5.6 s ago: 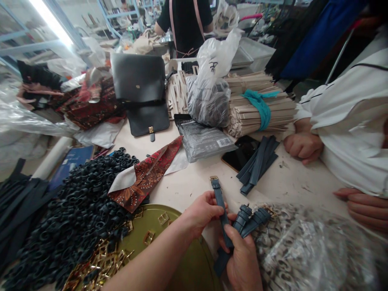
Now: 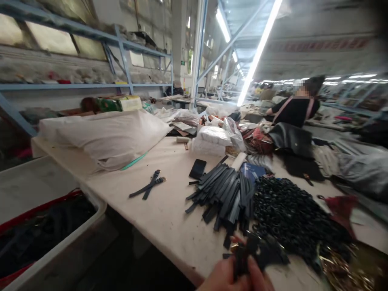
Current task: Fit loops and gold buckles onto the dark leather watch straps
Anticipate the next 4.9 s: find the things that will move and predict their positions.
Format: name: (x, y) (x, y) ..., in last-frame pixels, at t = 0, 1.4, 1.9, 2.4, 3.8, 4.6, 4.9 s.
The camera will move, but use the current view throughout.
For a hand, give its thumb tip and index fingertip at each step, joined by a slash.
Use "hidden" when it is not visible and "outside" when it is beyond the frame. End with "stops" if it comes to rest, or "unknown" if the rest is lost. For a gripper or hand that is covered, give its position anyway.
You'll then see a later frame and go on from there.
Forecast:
dark leather watch strap: (240, 260) outside (287, 289) (276, 233) (296, 287) (305, 281) (289, 281)
bunch of dark straps with gold buckles: (264, 251) (156, 177) stops
gold buckle: hidden hidden (306, 289) (289, 235) outside (304, 282) (285, 281)
dark leather loop: hidden outside (289, 289) (278, 246) outside (309, 282) (316, 282)
left hand: (247, 271)/(250, 267) outside outside (278, 228)/(273, 241) (298, 288)/outside (308, 284)/(300, 288) (289, 286)/(283, 286)
right hand: (240, 248)/(228, 239) outside outside/(291, 277) (284, 235)/(276, 234) outside/(301, 289) (313, 279)/(307, 272) (312, 274)/(302, 265)

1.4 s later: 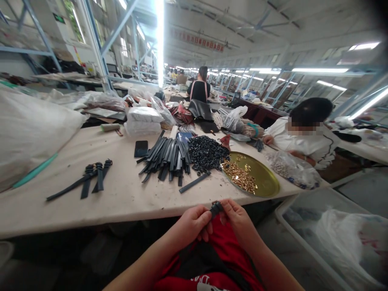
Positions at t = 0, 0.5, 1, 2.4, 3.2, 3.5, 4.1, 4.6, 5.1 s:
dark leather watch strap: (213, 212) (207, 176) (201, 162) (212, 178) (215, 173) (210, 179) (211, 176) stops
gold buckle: hidden (212, 169) (205, 155) (217, 173) (215, 171) (209, 178) (211, 176) stops
dark leather loop: (216, 208) (210, 182) (205, 172) (213, 185) (218, 178) (220, 176) (215, 178) stops
left hand: (212, 211)/(211, 223) (208, 174)/(207, 182) (201, 158)/(201, 166) (212, 177)/(213, 183) (216, 173)/(214, 177) (210, 180)/(209, 182) (212, 179)/(211, 180) (210, 175)/(209, 179) (210, 178)/(210, 182)
right hand: (222, 201)/(219, 210) (212, 172)/(209, 173) (204, 160)/(202, 163) (218, 177)/(214, 177) (216, 170)/(216, 171) (217, 169)/(214, 170) (212, 175)/(212, 179) stops

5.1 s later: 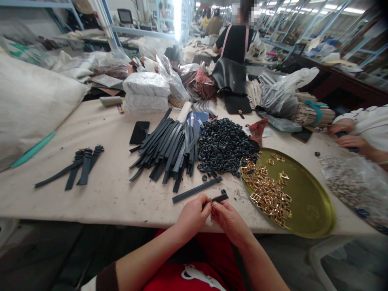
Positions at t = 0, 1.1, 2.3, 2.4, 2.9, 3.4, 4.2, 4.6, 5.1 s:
dark leather watch strap: (213, 200) (212, 202) (199, 205) (208, 201) (199, 227) (208, 231) (201, 233) (208, 221) (211, 221)
gold buckle: (212, 203) (210, 202) (212, 201) (211, 197) (212, 186) stops
left hand: (211, 205)/(210, 210) (207, 206)/(208, 210) (209, 209)/(210, 208) (208, 208)/(209, 204) (202, 205)/(204, 206) (207, 212)/(209, 216) (210, 212)/(218, 223) (212, 213)/(209, 224) (211, 225)/(205, 230)
right hand: (214, 202)/(212, 203) (214, 204)/(215, 203) (213, 206)/(212, 203) (215, 203)/(215, 201) (217, 200)/(214, 197) (209, 221)/(209, 229) (215, 205)/(216, 213) (216, 217)/(211, 211) (214, 226)/(211, 216)

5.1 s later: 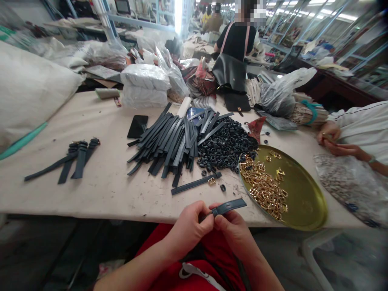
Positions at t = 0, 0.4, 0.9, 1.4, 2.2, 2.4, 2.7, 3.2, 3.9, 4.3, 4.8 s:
dark leather watch strap: (213, 213) (211, 213) (214, 209) (210, 217) (198, 191) (197, 190) (190, 210) (196, 214) (203, 203) (208, 202) (208, 214)
gold buckle: (212, 181) (212, 181) (212, 181) (212, 181) (212, 181) (211, 179) (212, 184) (205, 217) (209, 200) (204, 203) (202, 210)
left hand: (214, 217)/(208, 222) (209, 215)/(206, 221) (211, 216)/(207, 224) (214, 223)/(212, 231) (202, 190)/(201, 195) (202, 189)/(201, 195) (200, 193)/(202, 200) (207, 217)/(201, 223) (204, 206)/(205, 214) (207, 209)/(205, 208) (207, 217)/(203, 223)
right hand: (217, 218)/(213, 208) (216, 210)/(212, 211) (217, 211)/(211, 210) (213, 224)/(208, 221) (224, 174)/(224, 177) (214, 176)/(215, 179) (215, 188)/(215, 191) (208, 224)/(207, 224) (212, 197)/(210, 196) (208, 204)/(206, 205) (210, 215)/(210, 221)

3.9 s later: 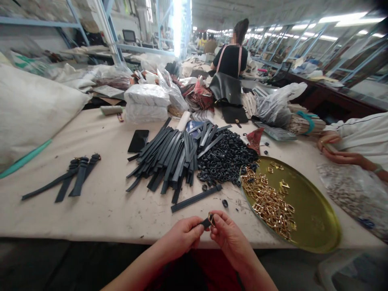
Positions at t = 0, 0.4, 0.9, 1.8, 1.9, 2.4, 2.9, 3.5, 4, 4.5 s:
dark leather watch strap: (204, 224) (209, 223) (209, 234) (210, 218) (210, 217) (207, 233) (207, 251) (202, 236) (211, 236) (209, 246)
gold buckle: (211, 219) (206, 223) (204, 231) hidden hidden hidden (200, 241) (219, 225) (225, 233) (227, 242)
dark leather loop: (225, 204) (225, 204) (225, 204) (225, 202) (225, 203) (215, 230) (214, 248) (211, 232) (215, 238) (214, 244)
left hand: (205, 228)/(207, 236) (208, 231)/(206, 230) (209, 242)/(204, 249) (211, 217)/(209, 224) (212, 215)/(210, 222) (214, 239)/(210, 247) (206, 262)/(206, 247) (208, 245)/(213, 239) (215, 239)/(222, 230) (218, 258)/(221, 251)
right hand: (213, 218)/(211, 216) (209, 226)/(208, 226) (212, 239)/(212, 246) (227, 205)/(226, 202) (225, 203)/(224, 202) (218, 235)/(217, 235) (222, 255)/(213, 259) (215, 226)/(219, 230) (217, 229)/(216, 233) (222, 244)/(220, 243)

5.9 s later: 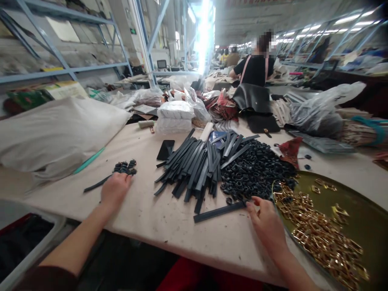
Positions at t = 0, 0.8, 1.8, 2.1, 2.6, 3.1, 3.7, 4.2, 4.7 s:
dark leather watch strap: (222, 211) (228, 279) (228, 288) (239, 252) (222, 242) (219, 247) (219, 247) (230, 243) (229, 254)
gold buckle: hidden hidden hidden hidden hidden hidden (285, 204) (277, 217) (250, 258)
left hand: (133, 178)/(129, 181) (243, 283)/outside (240, 285)/(250, 282) (246, 250)/(245, 253) (242, 225)/(241, 230) (240, 235)/(241, 238) (235, 230)/(238, 232) (247, 230)/(249, 234) (252, 267)/(248, 266)
right hand: (248, 206)/(250, 201) (255, 256)/(258, 270) (248, 254)/(249, 263) (244, 249)/(239, 251) (303, 204)/(301, 203) (282, 204)/(281, 204) (285, 206)/(284, 202) (280, 214)/(274, 210) (253, 263)/(249, 249)

